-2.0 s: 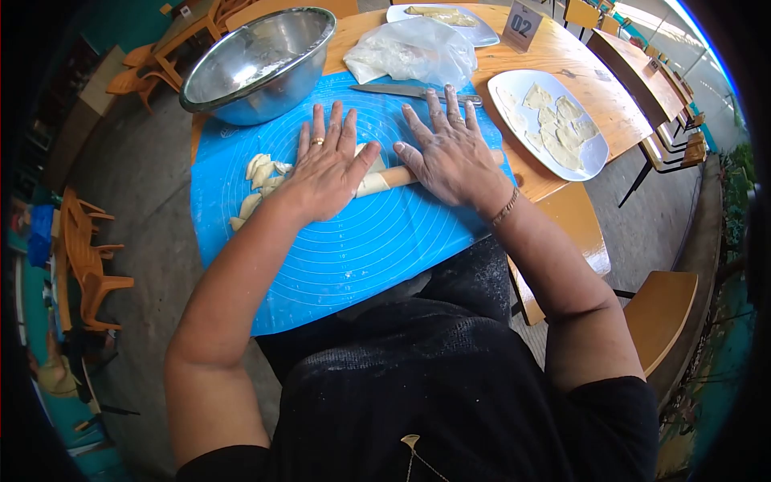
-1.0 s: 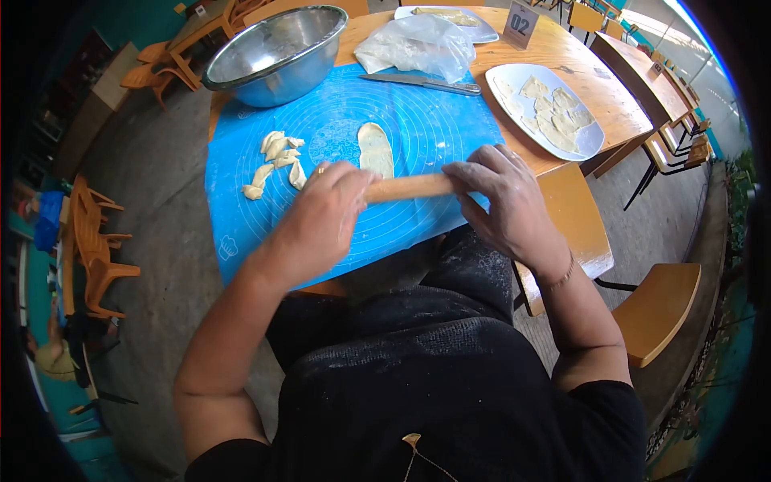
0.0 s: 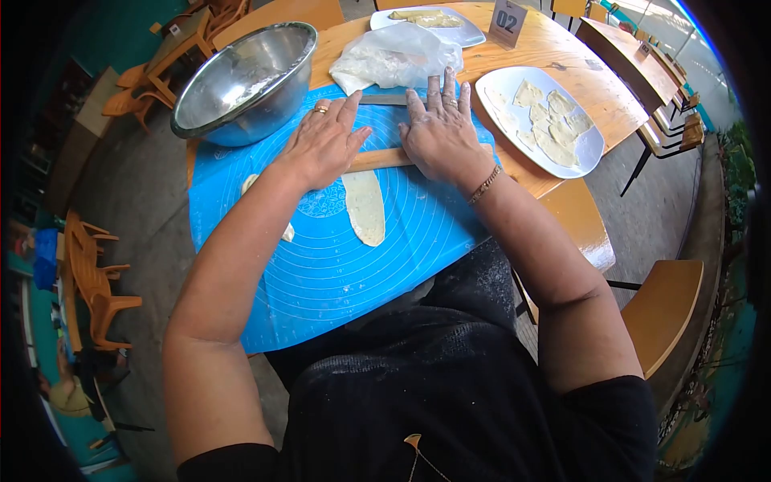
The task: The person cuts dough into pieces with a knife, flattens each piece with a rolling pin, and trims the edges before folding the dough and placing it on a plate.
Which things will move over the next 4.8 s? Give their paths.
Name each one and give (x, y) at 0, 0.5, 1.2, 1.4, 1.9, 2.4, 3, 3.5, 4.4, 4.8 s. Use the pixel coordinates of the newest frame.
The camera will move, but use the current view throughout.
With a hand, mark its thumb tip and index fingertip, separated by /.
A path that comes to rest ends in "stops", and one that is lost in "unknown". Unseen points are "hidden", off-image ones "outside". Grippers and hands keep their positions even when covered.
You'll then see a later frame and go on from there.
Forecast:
wooden rolling pin: (385, 158) (391, 137) (397, 133) (398, 132) (411, 131) stops
kitchen knife: (392, 100) (392, 100) (392, 100) (392, 100) (409, 106) (421, 200) (392, 206) (388, 210) (422, 181) (416, 174)
left hand: (366, 125)/(353, 86) (372, 115)/(354, 111) (333, 159)/(331, 144) (351, 206)/(346, 185) (359, 203)/(342, 147) (368, 220)/(304, 113) unknown
right hand: (402, 120)/(415, 83) (422, 84)/(430, 71) (424, 153)/(428, 145) (417, 129)/(418, 125) (441, 106)/(437, 103) (472, 211)/(448, 174) (449, 228)/(407, 194) (437, 238)/(399, 199) (455, 200)/(425, 172) (430, 191)/(434, 154)

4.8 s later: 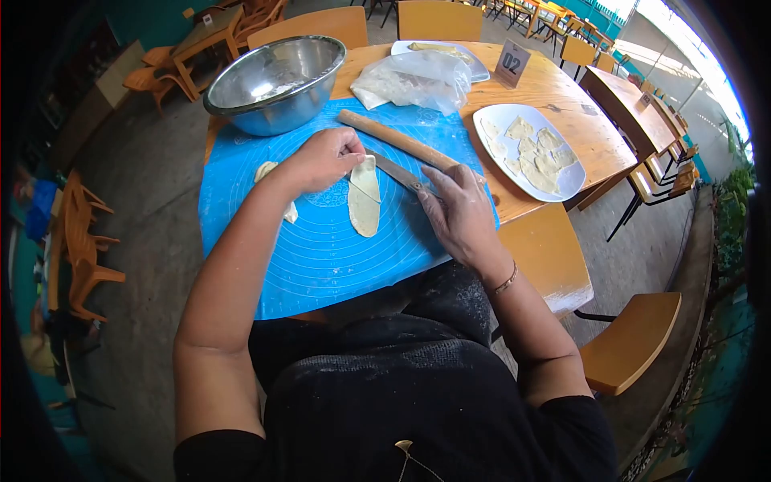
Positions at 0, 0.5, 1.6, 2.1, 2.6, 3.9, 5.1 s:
flattened dough piece: (365, 174) (404, 197) (512, 205) (510, 205) (568, 178) (550, 128) hidden
left hand: (361, 154)/(355, 154) (403, 158)/(397, 160) (355, 202)/(346, 187) (354, 204)/(346, 189) (352, 208)/(345, 193) (355, 203)/(347, 197) (342, 192)/(338, 179)
right hand: (422, 193)/(429, 164) (403, 178)/(388, 162) (538, 205)/(535, 225) (517, 207)/(522, 224) (576, 170)/(579, 171) (544, 116)/(552, 119) (371, 193)/(377, 189)

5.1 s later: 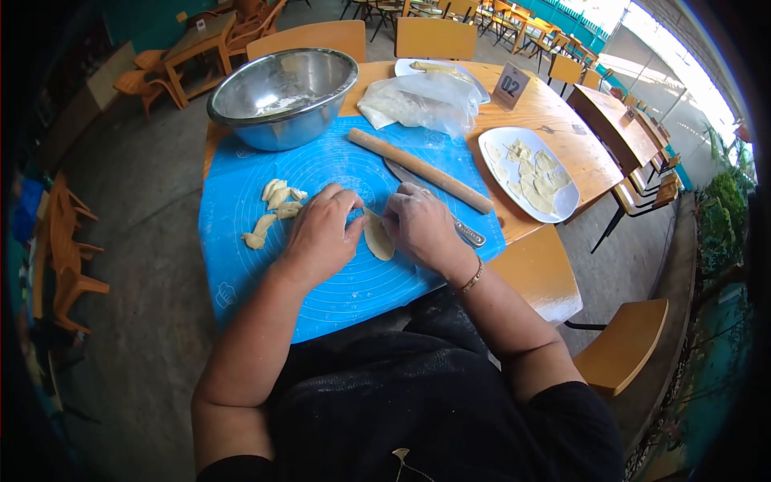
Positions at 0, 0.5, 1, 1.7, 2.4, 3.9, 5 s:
flattened dough piece: (378, 237) (379, 236) (378, 231) (389, 191) (395, 222) (514, 184) hidden
left hand: (360, 215)/(356, 201) (363, 219)/(363, 204) (363, 217)/(363, 201) (380, 203)/(377, 180) (379, 207)/(383, 208) (366, 199)/(359, 196) (365, 187)/(360, 188)
right hand: (386, 216)/(391, 212) (388, 253)/(393, 236) (392, 252)/(396, 247) (399, 166)/(392, 166) (410, 216)/(407, 216) (513, 176)/(512, 169) (566, 128)/(555, 124)

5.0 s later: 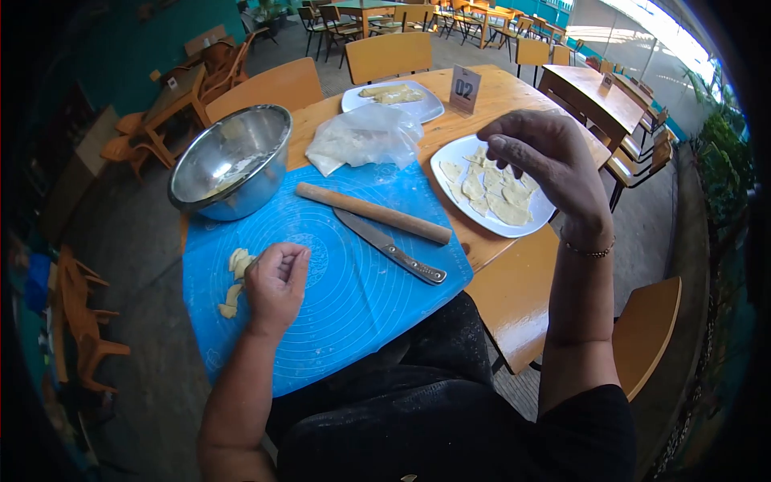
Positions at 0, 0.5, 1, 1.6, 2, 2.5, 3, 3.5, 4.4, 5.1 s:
clear plastic flour bag: (364, 140) (364, 140) (366, 136) (353, 141) (345, 142) (342, 141) (342, 136) (339, 133) (363, 132) (361, 147)
left hand: (306, 249)/(303, 251) (319, 266)/(315, 267) (316, 288)/(310, 287) (300, 256)/(294, 258) (305, 253)/(299, 255) (303, 255)/(298, 257) (303, 256)/(300, 258) (311, 231)/(306, 226) (339, 116)/(329, 113) (294, 158)/(283, 143)
right hand: (492, 138)/(483, 134) (257, 84)/(267, 85) (409, 127)/(414, 129) (368, 129)/(366, 134) (354, 130)/(359, 133) (330, 142)/(335, 142) (334, 136)/(338, 132) (336, 127)/(338, 125) (509, 146)/(496, 148) (517, 135)/(524, 139)

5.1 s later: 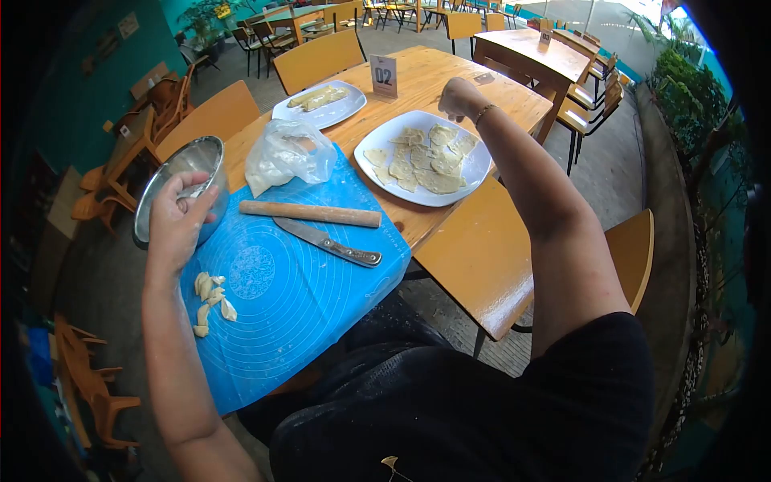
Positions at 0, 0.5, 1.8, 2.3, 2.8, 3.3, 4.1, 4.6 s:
wooden rolling pin: (311, 213) (311, 213) (311, 213) (311, 213) (311, 213) (311, 213) (311, 213) (273, 272)
kitchen knife: (326, 243) (326, 243) (326, 243) (326, 243) (295, 230) (287, 240) (294, 186) (296, 198)
small dough lump: (228, 310) (228, 310) (228, 310) (228, 310) (225, 306) (246, 284) (264, 279) (240, 294)
left hand: (214, 183)/(207, 172) (177, 311)/(178, 306) (178, 346)/(179, 343) (177, 350)/(175, 348) (232, 306)/(220, 302) (251, 281)/(243, 275) (276, 279)/(267, 264) (230, 254)/(234, 225)
right hand: (440, 107)/(448, 108) (395, 128)/(398, 129) (447, 125)/(454, 128) (402, 140)/(398, 116) (304, 247)/(301, 232) (303, 240)/(291, 236) (299, 212)/(299, 205) (279, 282)/(269, 259)

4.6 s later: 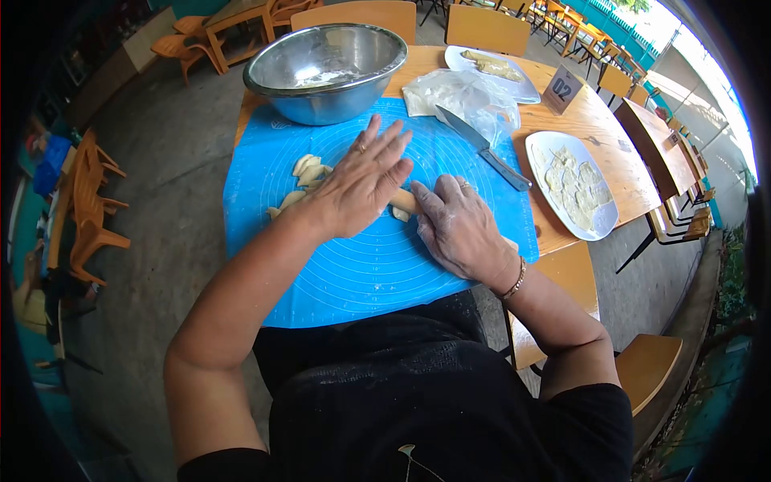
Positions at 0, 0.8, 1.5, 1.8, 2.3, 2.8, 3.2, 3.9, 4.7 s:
wooden rolling pin: (406, 201) (402, 205) (405, 200) (410, 188) (413, 184) (410, 176) (438, 170) (484, 158) (436, 208)
small dough lump: (400, 213) (400, 213) (400, 213) (400, 213) (400, 213) (406, 194) (419, 186) (428, 208) (409, 225)
left hand: (411, 161)/(402, 131) (406, 177)/(386, 152) (407, 166)/(385, 139) (409, 151)/(391, 123) (382, 171)/(376, 153) (405, 198)/(381, 194) (414, 174)/(399, 178) (445, 190)/(428, 183) (350, 160)/(338, 147)
right hand: (421, 217)/(422, 188) (410, 205)/(426, 154) (414, 180)/(431, 138) (415, 152)/(434, 119) (423, 153)/(440, 163) (438, 189)/(437, 169) (455, 183)/(453, 180) (505, 169)/(504, 165) (476, 225)/(474, 204)

